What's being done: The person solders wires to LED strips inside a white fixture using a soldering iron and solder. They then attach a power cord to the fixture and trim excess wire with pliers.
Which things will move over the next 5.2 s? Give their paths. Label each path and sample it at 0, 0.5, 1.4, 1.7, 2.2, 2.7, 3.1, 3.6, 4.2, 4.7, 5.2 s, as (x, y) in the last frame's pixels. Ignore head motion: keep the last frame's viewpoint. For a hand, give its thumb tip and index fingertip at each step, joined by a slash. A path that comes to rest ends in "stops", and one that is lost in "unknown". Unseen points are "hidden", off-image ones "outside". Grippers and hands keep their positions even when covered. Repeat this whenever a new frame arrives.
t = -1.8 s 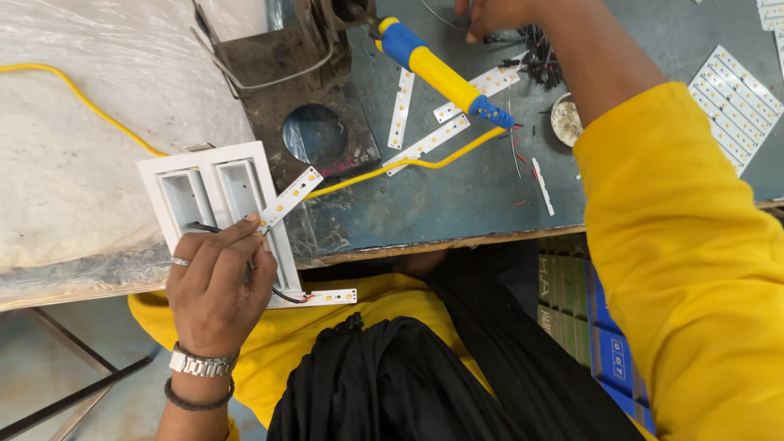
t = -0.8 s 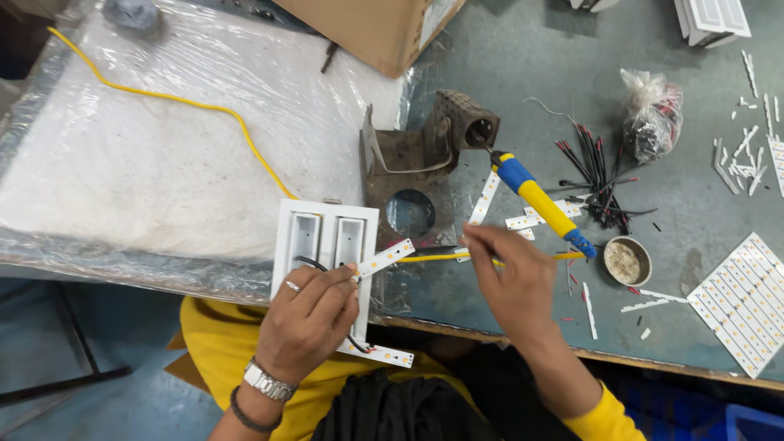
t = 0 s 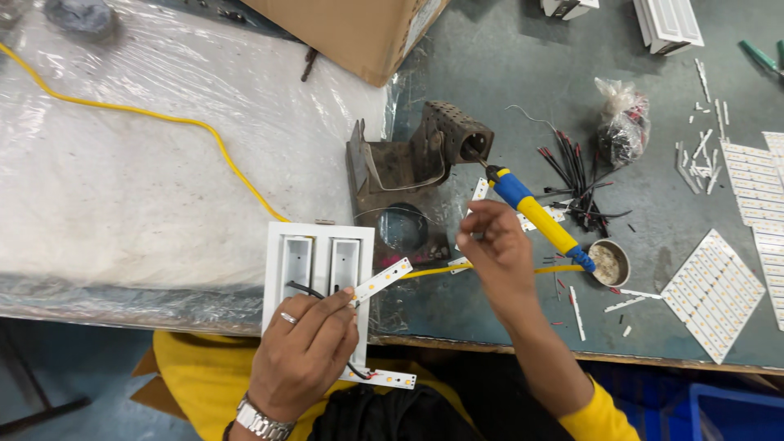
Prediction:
yellow and blue soldering iron: (524, 202) (508, 208) (545, 302) (541, 301) (537, 302) (550, 320) (550, 325) (548, 323) (565, 289) (567, 275) (567, 298)
right hand: (455, 235)/(468, 199) (472, 196)/(496, 164) (526, 289)/(529, 276) (521, 286)/(524, 273) (515, 290)/(518, 275) (536, 313)/(533, 292) (533, 319)/(529, 300) (531, 317)/(527, 300) (587, 282)/(561, 273) (592, 265)/(565, 252) (573, 294)/(547, 280)

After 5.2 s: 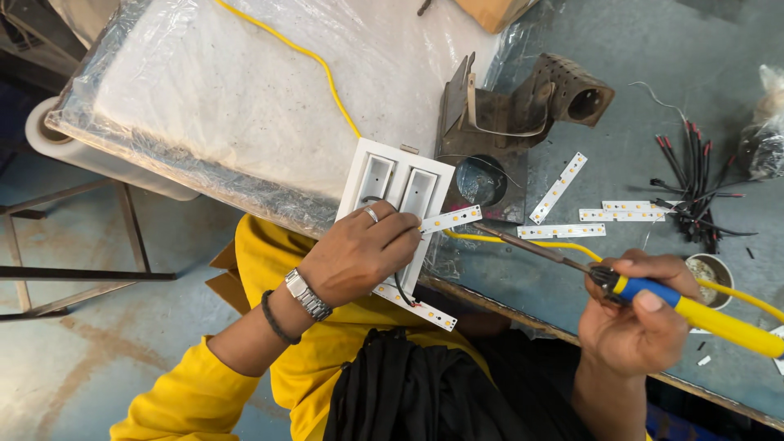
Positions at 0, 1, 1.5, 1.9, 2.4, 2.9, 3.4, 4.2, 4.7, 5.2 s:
yellow and blue soldering iron: (649, 294) (580, 315) (570, 311) (586, 313) (597, 308) (584, 261) (492, 203) (511, 198) (525, 232) (491, 219)
white LED strip: (450, 219) (447, 222) (447, 222) (448, 222) (448, 221) (447, 178) (436, 181) (417, 183) (442, 209) (436, 219)
left hand: (405, 252)/(411, 237) (403, 253)/(400, 248) (401, 249)/(400, 249) (402, 251)/(402, 247) (403, 250)/(402, 248) (414, 209)/(410, 207) (416, 202)/(412, 200) (407, 191)/(409, 192) (416, 223)/(410, 220) (411, 227)/(411, 218)
right hand: (653, 301)/(625, 280) (538, 300)/(537, 273) (529, 297)/(529, 275) (540, 299)/(537, 271) (566, 299)/(562, 265) (537, 304)/(568, 269) (423, 230)/(445, 215) (419, 226)/(467, 206) (453, 236)/(496, 233) (444, 227)/(464, 220)

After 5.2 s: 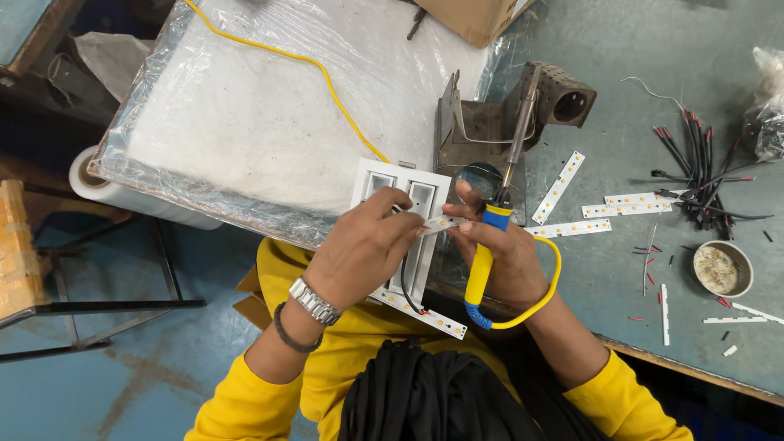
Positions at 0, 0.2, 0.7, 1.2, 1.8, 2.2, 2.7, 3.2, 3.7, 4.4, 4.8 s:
yellow and blue soldering iron: (495, 220) (494, 224) (490, 233) (485, 237) (480, 236) (476, 237) (473, 238) (621, 296) (581, 323) (574, 314) (576, 316)
white LED strip: (440, 224) (436, 226) (434, 231) (431, 237) (428, 242) (425, 242) (423, 243) (425, 242) (418, 247) stops
left hand: (416, 234)/(416, 226) (412, 230)/(413, 220) (411, 236)/(409, 229) (410, 237)/(407, 233) (411, 242)/(406, 239) (409, 246)/(404, 243) (405, 242)/(401, 243) (403, 241)/(395, 243) (400, 249)/(394, 245) stops
right hand: (450, 232)/(467, 223) (448, 236)/(466, 226) (440, 243)/(461, 232) (441, 251)/(456, 242) (436, 255)/(451, 244) (434, 256)/(448, 244) (431, 257)/(444, 244) (591, 328)/(610, 301) (578, 339)/(574, 308) (568, 322)/(561, 294) (570, 323)/(560, 296)

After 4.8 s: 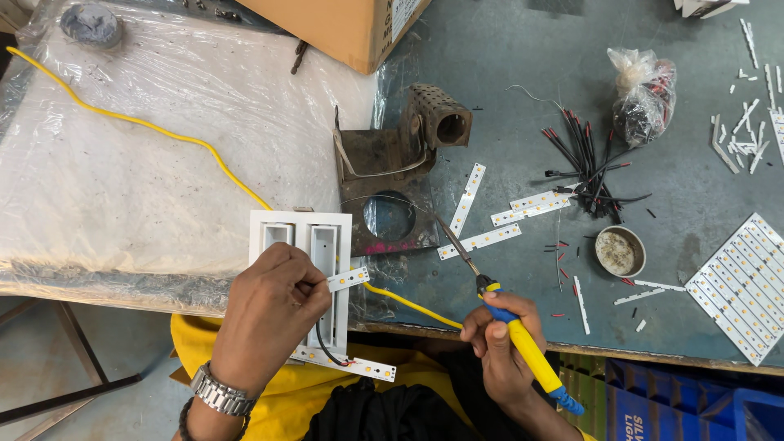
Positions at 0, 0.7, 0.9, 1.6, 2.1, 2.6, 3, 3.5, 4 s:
yellow and blue soldering iron: (506, 317) (506, 317) (505, 316) (505, 311) (553, 291) (545, 271) (505, 310) (469, 326) (458, 331)
left hand: (323, 286)/(315, 285) (321, 286)/(315, 286) (322, 286)/(316, 286) (322, 287)/(316, 287) (331, 278)/(322, 280) (333, 271)/(323, 274) (326, 274)/(315, 277) (325, 276)/(314, 280) (320, 278)/(311, 282)
right hand: (501, 327)/(491, 300) (500, 326)/(492, 299) (498, 325)/(489, 299) (501, 321)/(493, 292) (592, 300)/(553, 276) (569, 268)/(535, 265) (479, 310)/(475, 288) (434, 319)/(429, 302) (425, 323)/(419, 310)

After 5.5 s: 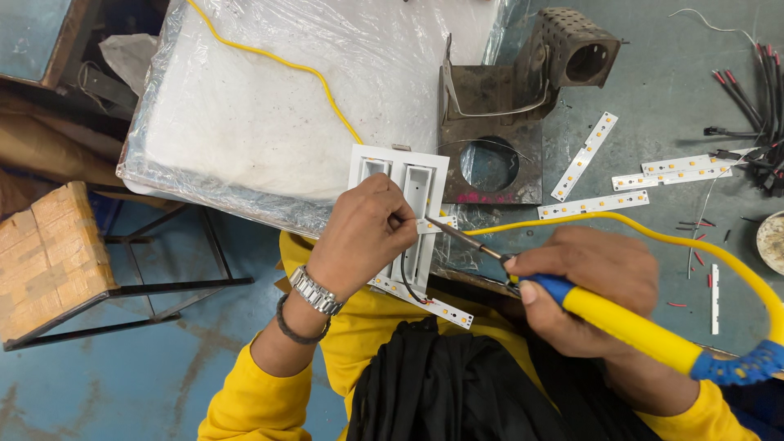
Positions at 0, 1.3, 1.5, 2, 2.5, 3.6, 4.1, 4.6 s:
yellow and blue soldering iron: (567, 295) (545, 302) (540, 300) (565, 303) (708, 247) (699, 138) (694, 169) (627, 129)
white LED strip: (431, 224) (429, 226) (429, 227) (427, 227) (426, 229) (441, 226) (438, 234) (415, 239)
left hand: (410, 222)/(400, 224) (402, 226)/(396, 224) (403, 226)/(397, 225) (402, 226)/(396, 226) (401, 225)/(394, 226) (425, 216)/(420, 218) (428, 219)/(428, 212) (398, 219)/(374, 169)
right hand: (523, 278)/(519, 264) (505, 286)/(498, 273) (501, 286)/(495, 273) (515, 283)/(510, 269) (690, 239)/(681, 231) (704, 118)/(710, 111) (689, 139)/(703, 128) (578, 139)/(611, 102)

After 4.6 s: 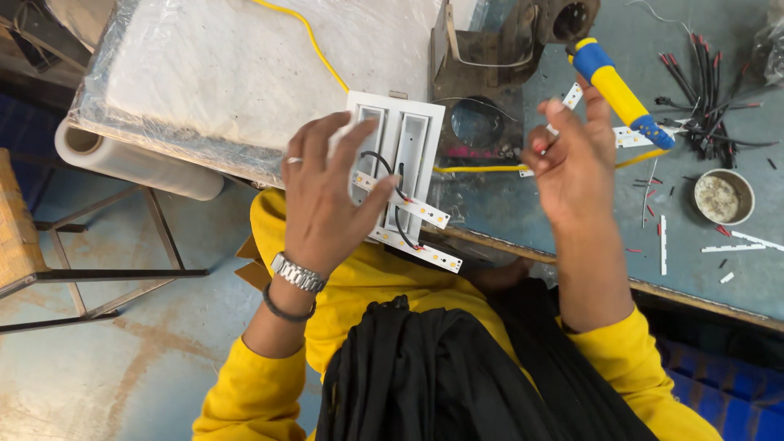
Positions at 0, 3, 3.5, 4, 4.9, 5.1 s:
white twin-slot fixture with wires: (388, 168) outside outside outside hidden hidden
white twin-slot fixture: hidden outside outside outside (545, 381) (530, 366)
right hand: (551, 109)/(577, 80) outside unknown

